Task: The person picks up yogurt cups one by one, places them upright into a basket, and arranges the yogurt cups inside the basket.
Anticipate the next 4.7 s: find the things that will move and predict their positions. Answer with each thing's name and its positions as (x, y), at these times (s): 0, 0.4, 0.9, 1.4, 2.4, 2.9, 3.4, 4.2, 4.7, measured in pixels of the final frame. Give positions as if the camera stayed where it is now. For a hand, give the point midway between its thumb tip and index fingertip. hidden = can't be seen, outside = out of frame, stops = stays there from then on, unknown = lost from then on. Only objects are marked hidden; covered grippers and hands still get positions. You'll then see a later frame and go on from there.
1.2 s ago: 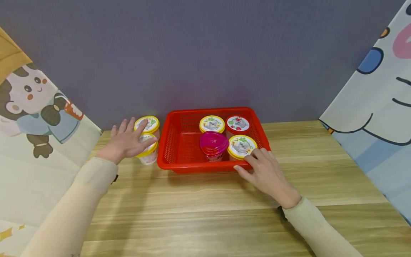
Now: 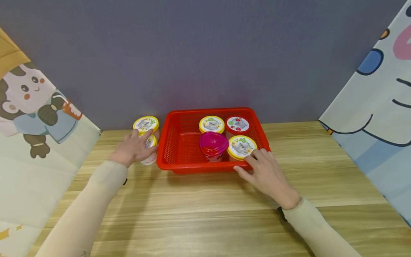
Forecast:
yogurt cup with yellow-rimmed lid: (146, 149) (145, 150) (145, 151) (145, 153) (141, 148) (140, 140) (142, 130) (150, 119) (161, 114)
left hand: (155, 138) (157, 137) (156, 140) (156, 141) (152, 138) (151, 129) (153, 120) (161, 105) (173, 100)

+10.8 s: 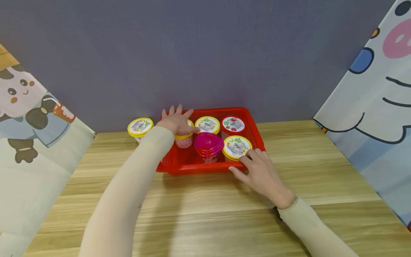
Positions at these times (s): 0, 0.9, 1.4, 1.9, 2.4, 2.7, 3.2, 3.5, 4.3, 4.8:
yogurt cup with yellow-rimmed lid: (141, 131) (141, 131) (141, 131) (141, 131) (141, 131) (141, 131) (145, 133) (144, 135) (142, 141) (142, 141)
left hand: (196, 119) (169, 112) (160, 111) unknown

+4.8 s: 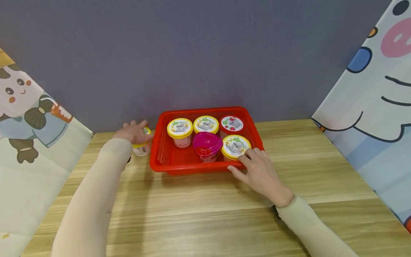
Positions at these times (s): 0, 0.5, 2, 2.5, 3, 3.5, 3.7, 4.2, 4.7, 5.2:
yogurt cup with yellow-rimmed lid: (140, 141) (138, 140) (136, 131) (141, 126) (150, 124) (160, 125) (164, 128) (172, 133) (176, 140) (177, 146)
left hand: (152, 129) (147, 129) (144, 120) (151, 116) (161, 115) (171, 119) (176, 121) (183, 128) (188, 135) (188, 142)

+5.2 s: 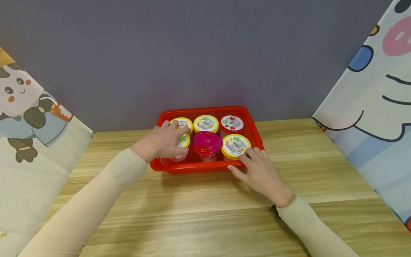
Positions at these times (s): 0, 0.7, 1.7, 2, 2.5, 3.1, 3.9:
left hand: (188, 141) (190, 146) (193, 149) stops

